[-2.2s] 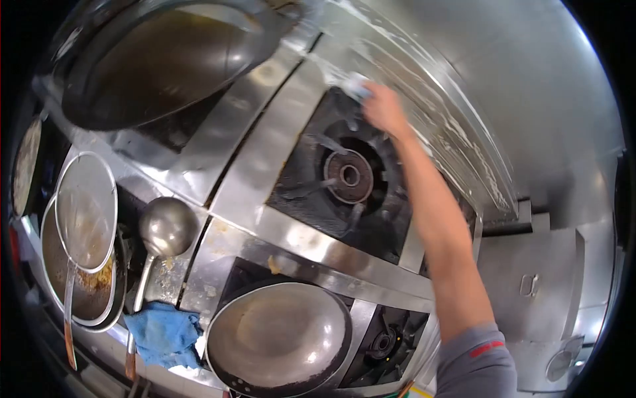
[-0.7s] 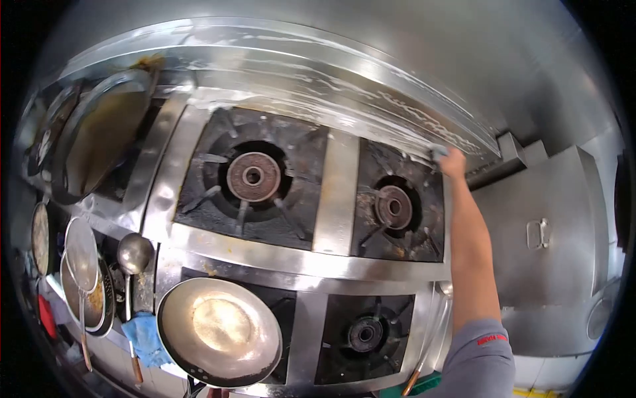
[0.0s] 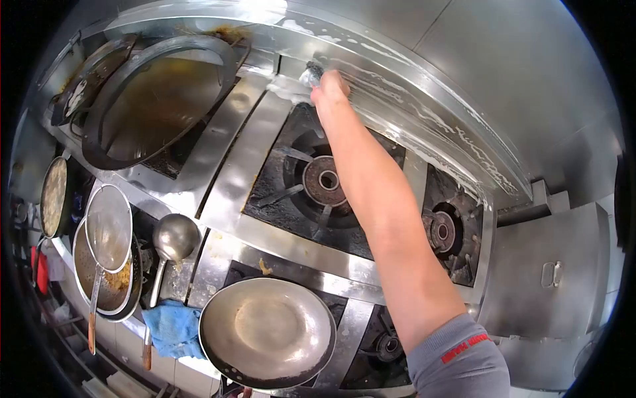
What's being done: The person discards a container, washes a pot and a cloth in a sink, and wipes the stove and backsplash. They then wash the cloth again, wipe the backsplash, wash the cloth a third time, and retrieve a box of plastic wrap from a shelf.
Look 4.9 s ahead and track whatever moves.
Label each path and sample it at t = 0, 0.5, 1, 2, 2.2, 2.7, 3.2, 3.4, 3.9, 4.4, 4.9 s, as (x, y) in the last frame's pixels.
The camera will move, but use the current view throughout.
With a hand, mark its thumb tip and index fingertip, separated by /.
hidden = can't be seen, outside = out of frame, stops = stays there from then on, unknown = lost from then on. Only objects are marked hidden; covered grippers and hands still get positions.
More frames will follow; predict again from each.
blue-grey scouring sponge: (312, 75) (490, 168) (288, 55) (507, 194) (494, 191) (294, 87) (276, 94) (264, 101) (231, 224) (279, 258) (349, 274)
right hand: (333, 71)/(333, 75) (485, 160)/(489, 163) (300, 64)/(301, 50) (507, 195)/(513, 197) (491, 191)/(495, 188) (308, 94)/(301, 85) (281, 102)/(282, 96) (268, 115)/(272, 109) (252, 245)/(235, 225) (299, 267)/(280, 252) (360, 278)/(344, 265)

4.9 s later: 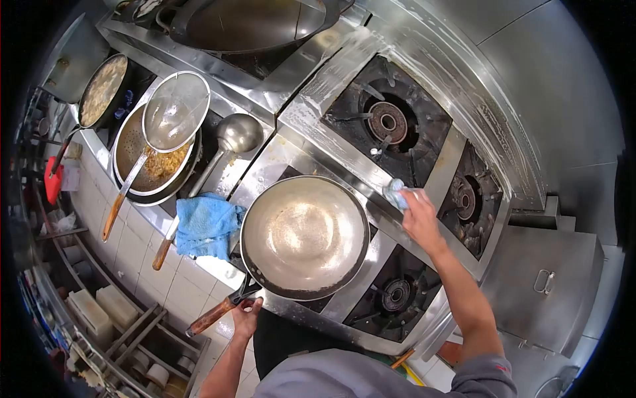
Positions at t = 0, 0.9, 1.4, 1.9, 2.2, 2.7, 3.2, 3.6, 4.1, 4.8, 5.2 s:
blue-grey scouring sponge: (396, 194) (452, 144) (375, 40) (489, 154) (438, 94) (462, 117) (400, 60) (444, 165) (450, 160) (440, 174) (443, 160)
left hand: (260, 297)/(256, 300) (259, 298)/(256, 299) (257, 304)/(249, 295) (255, 302)/(250, 299) (254, 302)/(249, 299) (257, 303)/(252, 298) (239, 304)/(238, 299) (260, 298)/(255, 302) stops
right hand: (403, 202)/(395, 184) (460, 154)/(459, 140) (383, 48)/(380, 40) (486, 148)/(489, 142) (443, 96)/(444, 90) (463, 116)/(460, 109) (408, 66)/(406, 60) (450, 179)/(446, 162) (447, 177)/(447, 166) (445, 184)/(444, 166) (447, 163)/(448, 158)

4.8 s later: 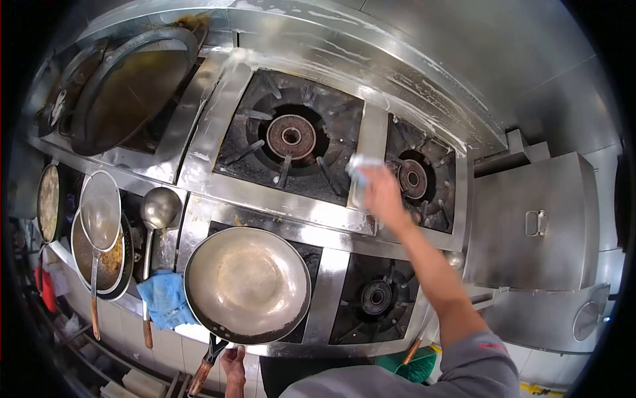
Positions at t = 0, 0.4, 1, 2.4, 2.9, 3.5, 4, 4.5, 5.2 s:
blue-grey scouring sponge: (361, 169) (361, 152) (359, 167) (235, 191) (420, 242) (465, 176) (375, 100) (420, 117) (184, 138)
right hand: (372, 177)/(362, 160) (366, 154)/(366, 147) (365, 168)/(364, 152) (249, 212)/(234, 193) (427, 255)/(420, 239) (469, 186)/(466, 171) (385, 106)/(383, 98) (423, 119)/(419, 108) (194, 140)/(192, 139)

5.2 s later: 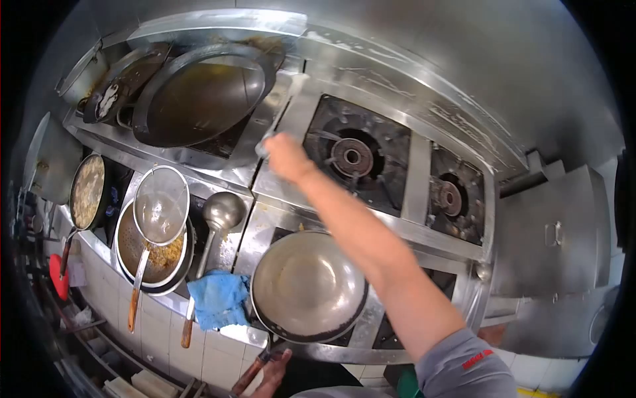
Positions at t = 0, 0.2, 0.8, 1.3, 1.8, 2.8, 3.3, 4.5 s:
blue-grey scouring sponge: (263, 147) (280, 194) (438, 385) outside outside hidden hidden hidden
blue cloth: (220, 299) (220, 299) (220, 299) (220, 299) (220, 299) (221, 298) (195, 304) (407, 77)
left hand: (288, 350)/(286, 354) (289, 349)/(287, 355) (293, 375)/(287, 370) (304, 368)/(303, 370) (286, 390)/(283, 389) (218, 324)/(211, 309) (169, 306)/(170, 296) (237, 325)/(235, 317)
right hand: (274, 150)/(270, 149) (293, 196)/(289, 195) (440, 385)/(445, 380) outside outside outside outside/(380, 397) (403, 61)/(399, 51)

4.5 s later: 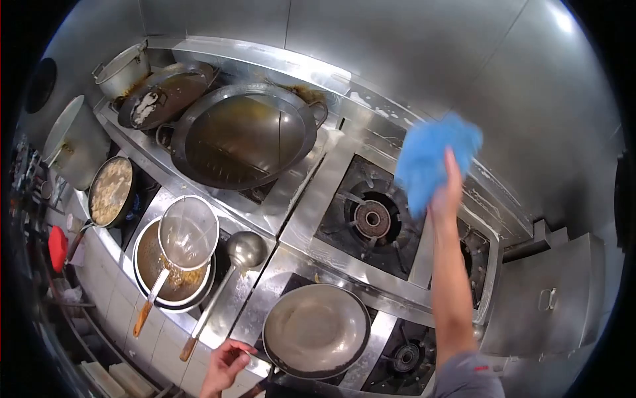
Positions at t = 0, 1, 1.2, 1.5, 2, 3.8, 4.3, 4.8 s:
blue cloth: (435, 162) (479, 165) (504, 189) (528, 216) (527, 219) (518, 238) (523, 212) (525, 231)
left hand: (250, 356)/(249, 349) (359, 366)/(366, 364) (381, 371)/(390, 368) (427, 375)/(438, 368) (407, 384)/(414, 379) (421, 373)/(420, 376) (434, 376)/(440, 374) (391, 389)/(398, 386)
right hand: (436, 154)/(434, 139) (482, 174)/(484, 173) (506, 195)/(507, 196) (529, 220)/(531, 222) (526, 217)/(530, 212) (517, 246)/(515, 235) (525, 215)/(526, 211) (522, 222)/(520, 225)

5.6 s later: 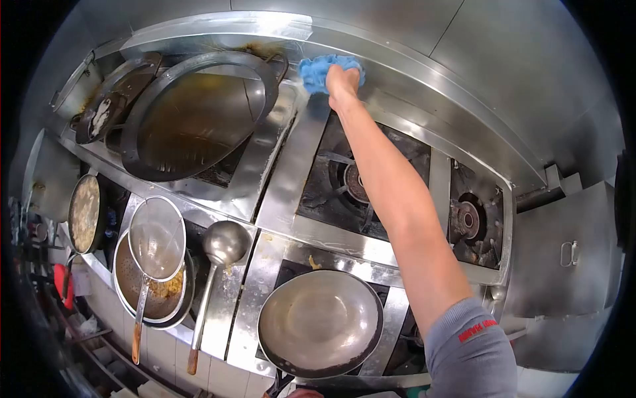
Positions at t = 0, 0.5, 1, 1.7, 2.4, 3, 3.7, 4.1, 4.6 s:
blue cloth: (328, 74) (349, 102) (482, 166) (514, 240) outside outside outside outside outside
left hand: outside outside/(354, 394) (393, 390)/(402, 386) outside outside outside outside outside unknown
right hand: (331, 63)/(332, 59) (362, 109)/(357, 104) (492, 169)/(491, 161) (512, 262)/(512, 246) outside outside outside outside outside

